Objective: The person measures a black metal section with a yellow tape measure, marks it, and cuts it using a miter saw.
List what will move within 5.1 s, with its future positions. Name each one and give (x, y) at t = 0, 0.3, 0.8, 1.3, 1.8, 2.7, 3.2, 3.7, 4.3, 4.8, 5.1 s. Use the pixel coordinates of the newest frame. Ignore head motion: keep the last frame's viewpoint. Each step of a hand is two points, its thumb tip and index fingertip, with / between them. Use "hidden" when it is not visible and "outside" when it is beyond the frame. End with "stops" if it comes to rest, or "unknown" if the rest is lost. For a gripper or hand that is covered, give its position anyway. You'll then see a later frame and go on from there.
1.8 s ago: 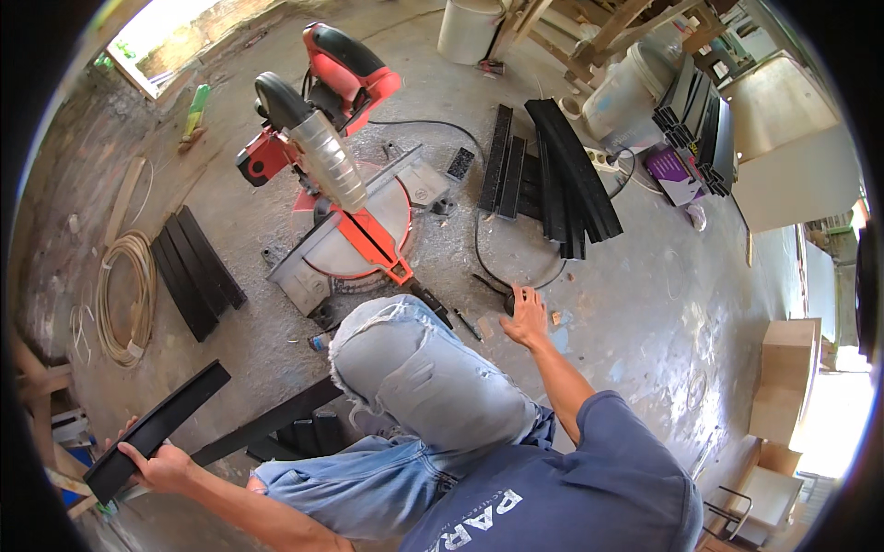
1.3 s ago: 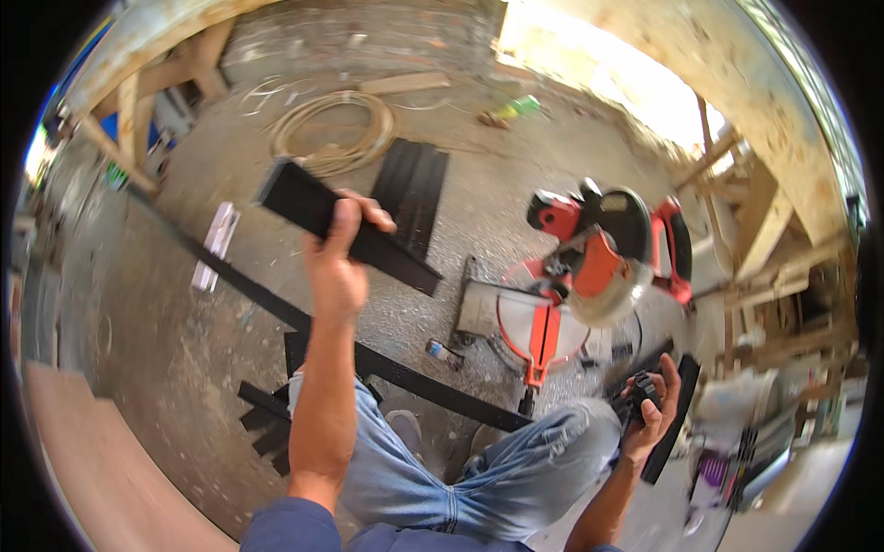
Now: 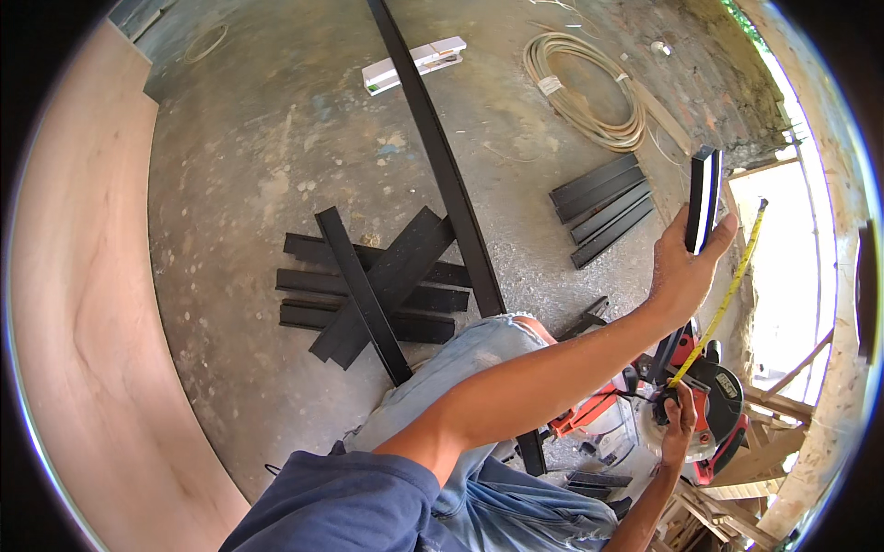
short black metal section: (695, 248) (707, 264) (707, 270) (637, 236) (632, 229) (628, 222) (358, 178) (349, 255) (353, 278) (371, 288) (387, 296)
yellow tape measure with black case: (667, 400) (676, 396) (684, 398) (700, 407) (699, 410) (705, 408) (669, 458) (662, 467) (634, 526) (483, 504) (486, 501)
long black metal section: (442, 159) (442, 159) (442, 159) (442, 159) (442, 159) (442, 159) (442, 159) (442, 159) (442, 159) (442, 159) (422, 229)
left hand: (731, 221)/(713, 239) (681, 176)/(710, 224) (671, 170)/(698, 216) (587, 78)/(616, 111) (583, 70)/(609, 103) (581, 55)/(624, 87) (386, 77)/(381, 92) (325, 185)/(298, 188) (360, 225)/(323, 204) (447, 235)/(491, 200) (419, 194)/(470, 188)
right hand: (667, 402)/(672, 383) (668, 398)/(674, 381) (669, 393)/(678, 374) (682, 403)/(699, 384) (683, 405)/(702, 385) (686, 405)/(713, 385) (666, 455)/(687, 431) (662, 461)/(678, 438) (641, 522)/(652, 509) (480, 494)/(495, 501) (491, 490)/(508, 501)

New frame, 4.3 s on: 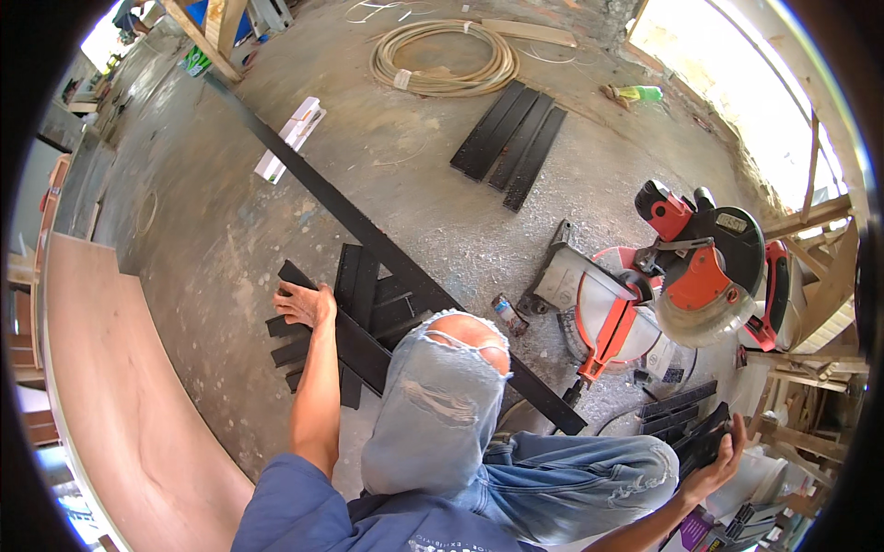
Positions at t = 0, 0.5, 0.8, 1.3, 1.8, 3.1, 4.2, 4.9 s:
yellow tape measure with black case: (716, 444) (571, 481) (566, 478) (555, 478) (555, 478) (555, 478) (579, 407) (515, 263)
long black metal section: (359, 228) (359, 228) (375, 263) (433, 267) (531, 263) (558, 261) (568, 268) (568, 268)
left hand: (320, 286)/(282, 286) (369, 255)/(382, 206) (337, 237)/(374, 206) (348, 225)/(372, 201) (435, 225)/(462, 202) (507, 257)/(534, 232) (564, 386)/(576, 360) (524, 270)/(519, 264)
right hand: (724, 435)/(733, 413) (562, 472)/(582, 473) (564, 465)/(590, 469) (601, 401)/(620, 395) (669, 364)/(676, 372) (694, 353)/(692, 364) (563, 415)/(583, 399) (674, 377)/(672, 374)

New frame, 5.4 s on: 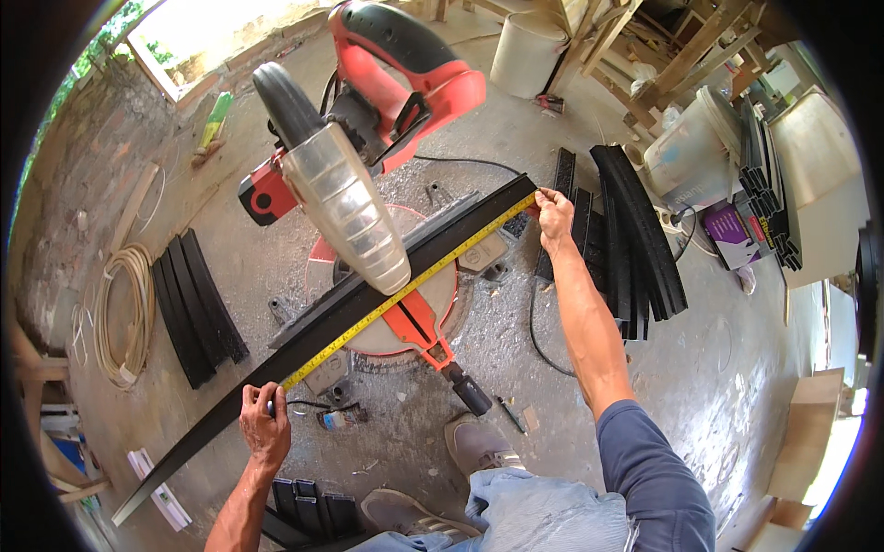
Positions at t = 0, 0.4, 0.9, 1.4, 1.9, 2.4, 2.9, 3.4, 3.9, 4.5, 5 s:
dark pencil: (510, 415) (510, 415) (510, 415) (523, 405) (447, 292) (423, 267) (407, 291) (399, 291) stops
right hand: (537, 190)/(535, 188) (539, 192)/(537, 190) (499, 358)/(503, 349) (528, 412)/(531, 402) (462, 279)/(442, 279) (401, 276)/(393, 275) (391, 299)/(384, 299) stops

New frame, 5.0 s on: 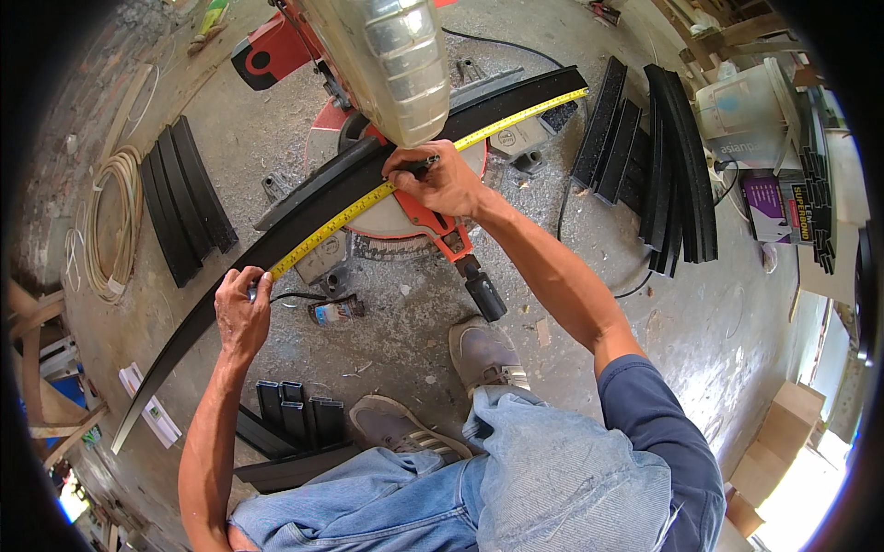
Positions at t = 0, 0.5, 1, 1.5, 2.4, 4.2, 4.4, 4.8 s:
yellow tape measure with black case: (250, 291) (250, 290) (250, 292) (278, 315) (352, 362) stops
long black metal section: (291, 232) (291, 232) (291, 232) (291, 232) (291, 232) (309, 218) (303, 216) (299, 225)
dark pencil: (412, 167) (412, 167) (412, 167) (548, 281) (560, 302) stops
left hand: (266, 274)/(262, 278) (266, 274)/(262, 278) (266, 274)/(261, 278) (299, 306)/(296, 302) (360, 373)/(356, 337) (234, 310)/(218, 265) (279, 253)/(266, 213) (377, 194)/(372, 166)
right hand: (399, 177)/(390, 175) (398, 177)/(390, 174) (397, 178)/(391, 176) (530, 283)/(518, 283) (553, 180)/(552, 192) (544, 87)/(534, 94) (541, 85)/(533, 92) (545, 90)/(551, 103)

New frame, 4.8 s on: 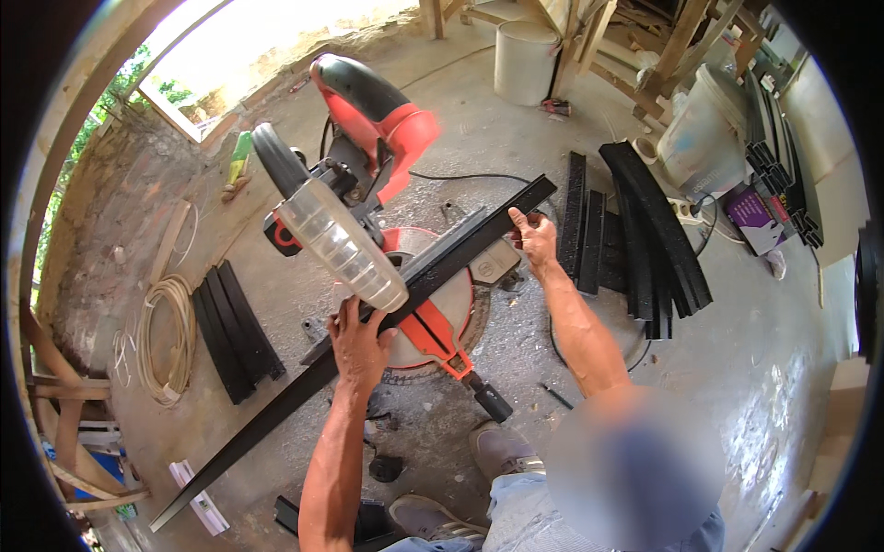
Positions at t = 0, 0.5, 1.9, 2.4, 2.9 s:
red and black miter saw: (331, 221) (331, 221) (385, 284) (376, 291) (380, 284)
right hand: (507, 211)/(518, 219) (310, 28)/(336, 40) (432, 248)/(442, 194) (433, 244)/(438, 196) (441, 244)/(448, 191)

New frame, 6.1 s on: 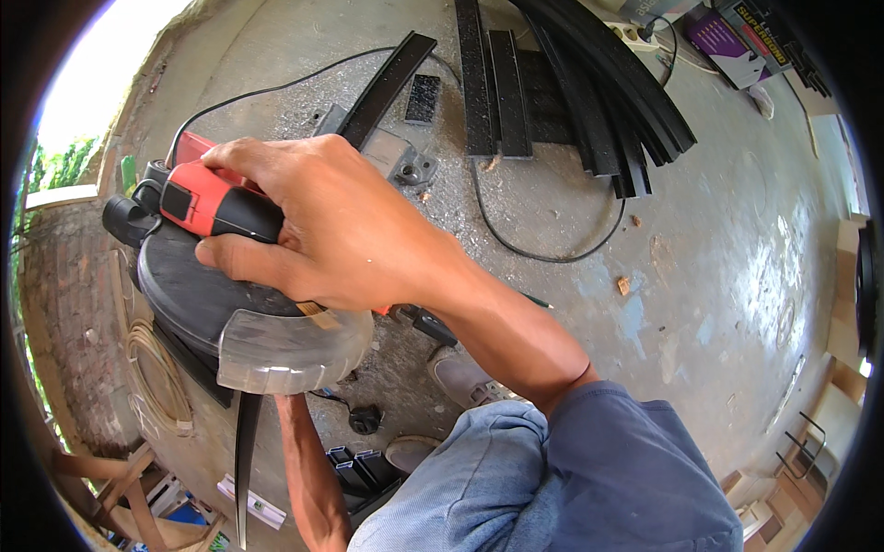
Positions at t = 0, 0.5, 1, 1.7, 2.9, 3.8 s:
long black metal section: hidden hidden hidden (259, 362) (250, 405) (251, 407)
red and black miter saw: (242, 283) (251, 287) (233, 287) (213, 281) (233, 270) (253, 233)
right hand: (222, 259)/(232, 155) (227, 261)/(231, 168) (231, 251)/(225, 163) (257, 214)/(211, 137) (271, 206)/(217, 143) (286, 143)/(248, 79)

